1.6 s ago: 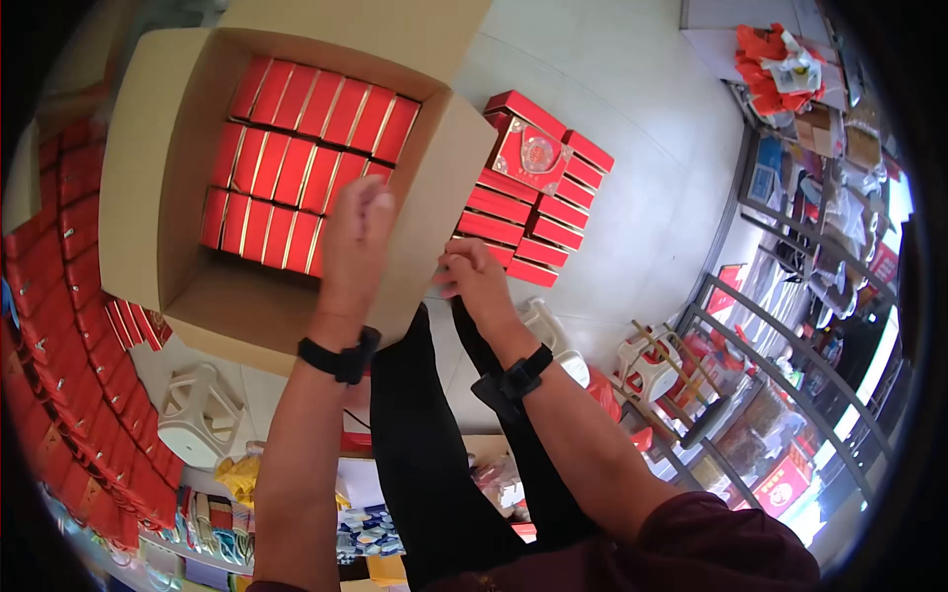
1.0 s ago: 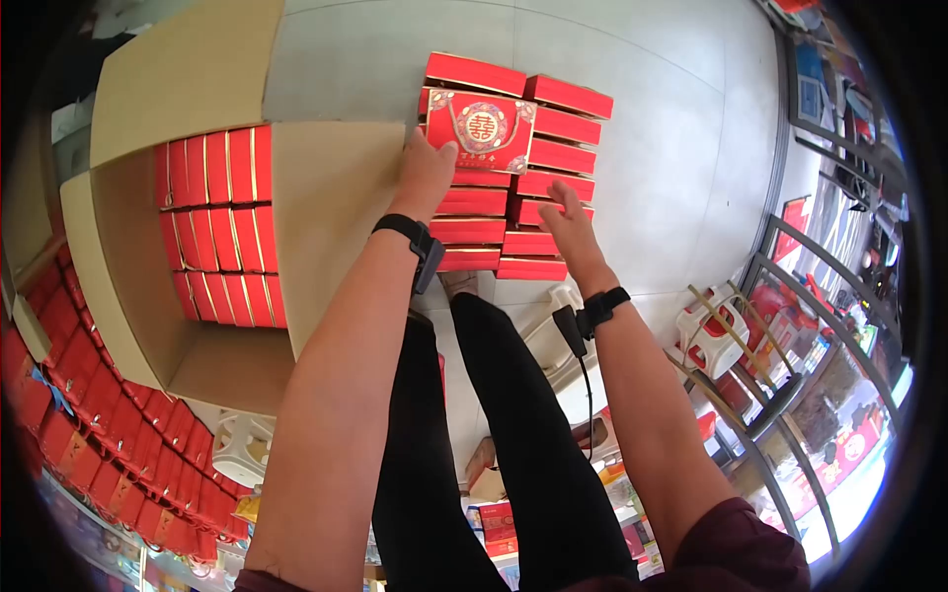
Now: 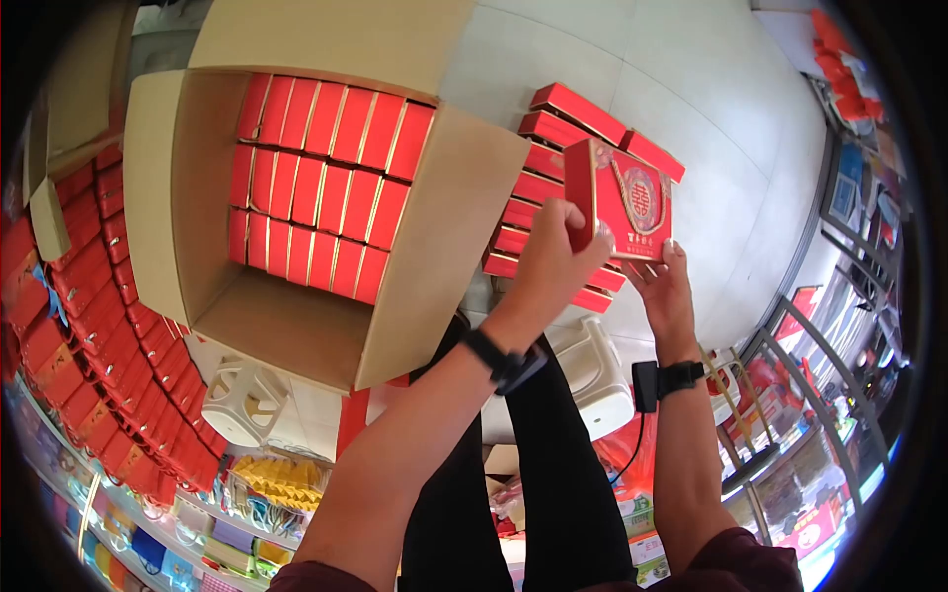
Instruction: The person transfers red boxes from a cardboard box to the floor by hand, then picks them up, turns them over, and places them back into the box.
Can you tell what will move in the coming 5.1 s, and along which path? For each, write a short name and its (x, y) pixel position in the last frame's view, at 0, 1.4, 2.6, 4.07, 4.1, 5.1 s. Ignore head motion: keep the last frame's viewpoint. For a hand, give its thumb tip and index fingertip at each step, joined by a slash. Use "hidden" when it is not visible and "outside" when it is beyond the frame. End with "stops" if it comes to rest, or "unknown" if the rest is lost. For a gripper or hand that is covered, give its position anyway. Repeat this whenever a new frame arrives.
red gift box: (619, 200) (398, 139) (392, 143) stops
red gift box: (512, 240) (512, 240) (512, 240) (569, 245) (572, 240) (583, 195)
red gift box: (502, 266) (502, 266) (502, 266) (572, 286) (575, 281) (582, 242)
left hand: (605, 237)/(575, 218) (420, 118)/(372, 108) (516, 244)/(483, 233) (536, 252)/(531, 259) (539, 248)/(534, 254) (545, 200)/(545, 206)
right hand: (669, 246)/(658, 239) (522, 260)/(501, 262) (575, 285)/(580, 277) (612, 272)/(622, 247) (617, 266)/(626, 240) (637, 210)/(641, 212)

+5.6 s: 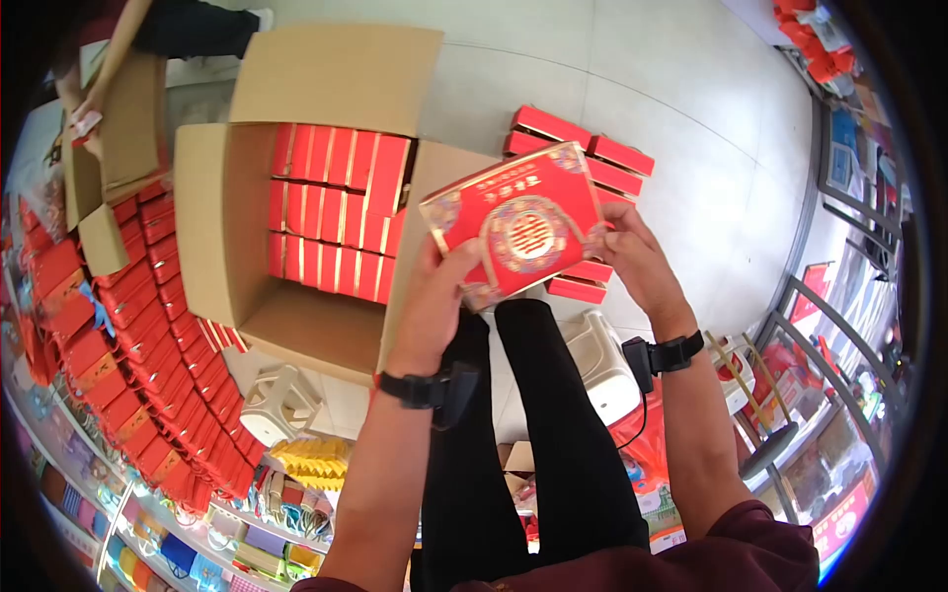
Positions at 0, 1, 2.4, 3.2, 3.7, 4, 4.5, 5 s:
red gift box: (514, 225) (350, 155) (355, 166) stops
red gift box: (554, 236) (554, 236) (566, 232) (494, 254) (362, 262) (261, 225) (254, 184) (292, 182)
left hand: (471, 240)/(471, 218) (371, 163)/(337, 165) (547, 262)/(545, 223) (450, 289)/(419, 245) (365, 328)/(353, 277) (262, 266)/(233, 234) (238, 199)/(247, 197) (284, 187)/(288, 192)
right hand: (609, 237)/(596, 216) (495, 249)/(485, 242) (598, 253)/(599, 254) (535, 239)/(533, 234) (392, 220)/(401, 232) (378, 227)/(381, 234) (463, 241)/(462, 247) (461, 253)/(459, 257)

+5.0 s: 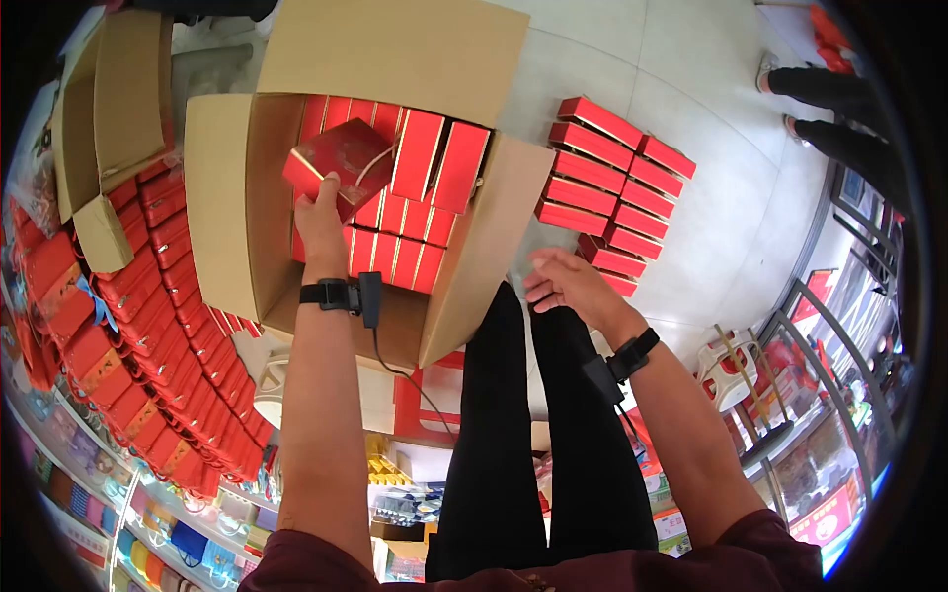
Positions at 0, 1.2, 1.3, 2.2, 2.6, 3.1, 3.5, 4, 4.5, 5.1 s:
red gift box: (341, 167) (385, 145) stops
red gift box: (619, 263) (619, 263) (619, 263) (619, 263) (637, 266) (636, 273) (638, 300) (395, 340) (305, 220) (349, 140)
red gift box: (618, 286) (618, 286) (618, 286) (618, 286) (623, 283) (621, 295) (652, 314) (613, 290) (480, 267) (464, 250)
left hand: (332, 173)/(332, 178) (394, 144)/(370, 145) (392, 144)/(370, 146) (590, 258)/(576, 249) (597, 266)/(607, 246) (601, 284)/(609, 262) (599, 319)/(586, 283) (346, 379)/(378, 354) (281, 248)/(308, 242) (322, 158)/(356, 173)
right hand: (541, 261)/(531, 261) (559, 261)/(548, 265) (559, 261)/(549, 263) (647, 294)/(647, 295) (633, 280)/(628, 289) (629, 295)/(620, 298) (663, 321)/(664, 315) (663, 291)/(660, 269) (579, 259)/(581, 225) (556, 251)/(563, 218)

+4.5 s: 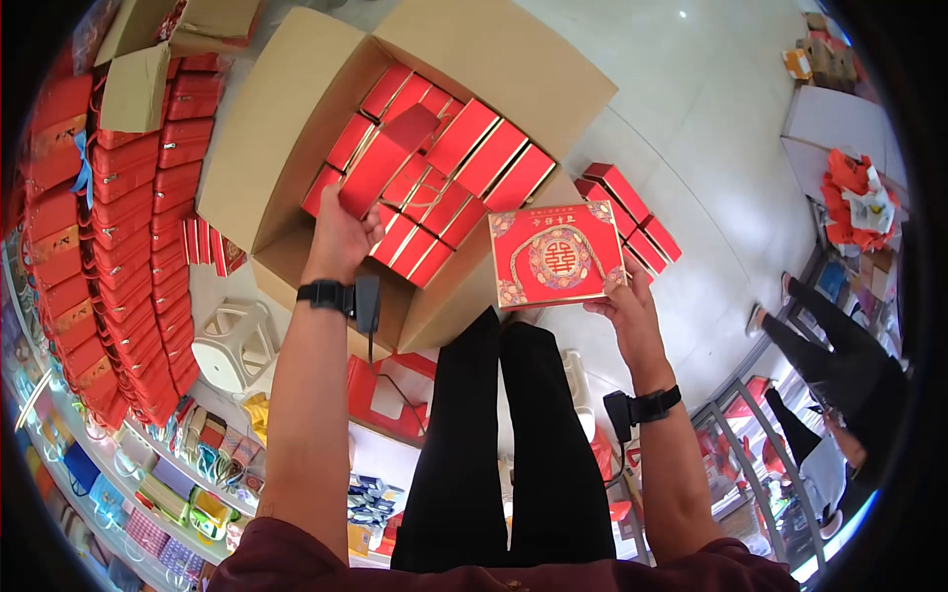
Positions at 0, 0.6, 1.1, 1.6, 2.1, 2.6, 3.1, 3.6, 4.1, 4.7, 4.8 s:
red gift box: (385, 163) (436, 118) stops
red gift box: (557, 255) (544, 244) (528, 234) (478, 222) (366, 210) (390, 97) (407, 97) (406, 90) (398, 99) stops
left hand: (340, 180)/(367, 187) (403, 121)/(425, 148) (409, 116)/(387, 127) (432, 209)/(406, 201) (328, 217)/(321, 204) (397, 97)/(372, 73) (420, 96)/(400, 81) (449, 117)/(426, 97) (570, 270)/(547, 265) (559, 248)/(543, 249) (557, 254)/(545, 255)
right hand: (612, 279)/(612, 257) (599, 268)/(600, 248) (583, 259)/(591, 223) (513, 276)/(528, 211) (405, 316)/(386, 269) (490, 317)/(492, 273) (530, 324)/(540, 289) (567, 336)/(577, 312) (624, 339)/(626, 333) (631, 312)/(626, 316) (630, 310)/(621, 317)

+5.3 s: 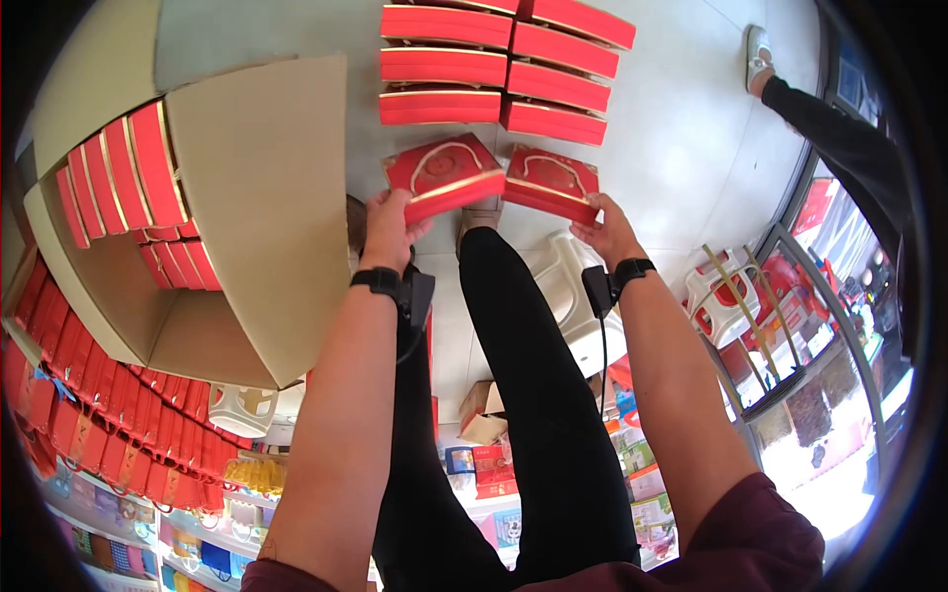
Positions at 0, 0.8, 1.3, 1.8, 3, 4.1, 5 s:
red gift box: (443, 176) (175, 414) (151, 357) (180, 289) (192, 270) stops
red gift box: (551, 184) (510, 107) (242, 279) (245, 327) (166, 377) (160, 266) (160, 274)
left hand: (407, 189)/(405, 189) (199, 472)/(156, 414) (171, 392)/(144, 362) (205, 318)/(170, 299) (129, 422)/(135, 394) (148, 269)/(132, 251) (405, 126)/(407, 85)
right hand: (593, 194)/(586, 196) (684, 192)/(650, 124) (302, 368)/(315, 231) (283, 403)/(291, 279) (183, 399)/(193, 352) (452, 276)/(452, 249) (589, 162)/(607, 119)

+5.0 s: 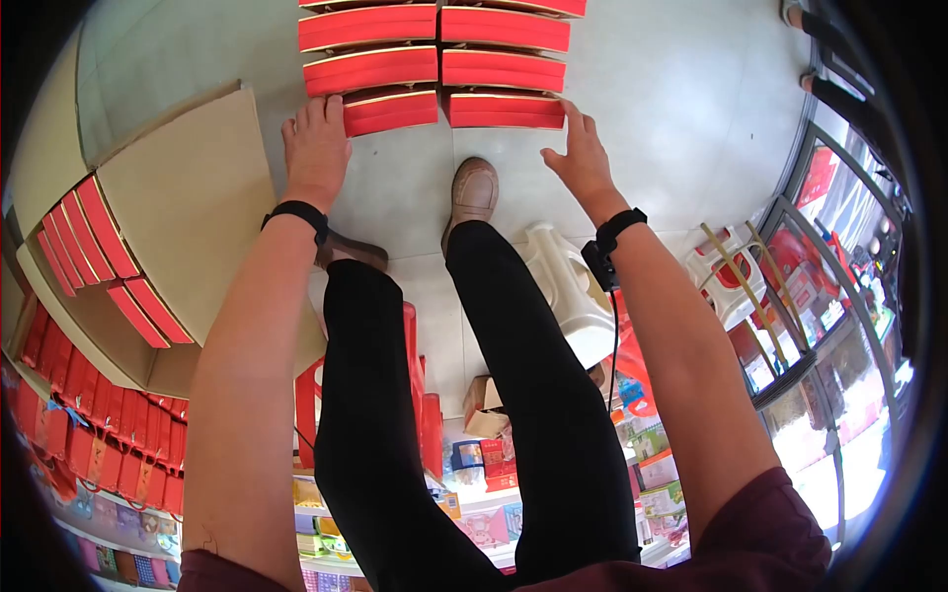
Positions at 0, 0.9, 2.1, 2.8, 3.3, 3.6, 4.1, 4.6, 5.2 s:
red gift box: (390, 112) (315, 256) (49, 293) (40, 275) stops
red gift box: (505, 111) (524, 174) (134, 374) (118, 377) (130, 404) (123, 429) (119, 440) (138, 292) (137, 304)
left hand: (342, 138)/(335, 97) (291, 328)/(283, 282) (54, 308)/(62, 301) (45, 302)/(68, 304) (105, 427)/(126, 396) (111, 451)/(90, 428) (137, 451)/(101, 434) (146, 337)/(130, 329) (117, 348)/(123, 320)
right hand: (547, 149)/(563, 99) (579, 236)/(595, 205) (150, 451)/(146, 412) (129, 449)/(133, 412) (121, 452)/(143, 430) (138, 473)/(111, 431) (125, 481)/(94, 468) (156, 464)/(124, 432) (178, 439)/(148, 404)

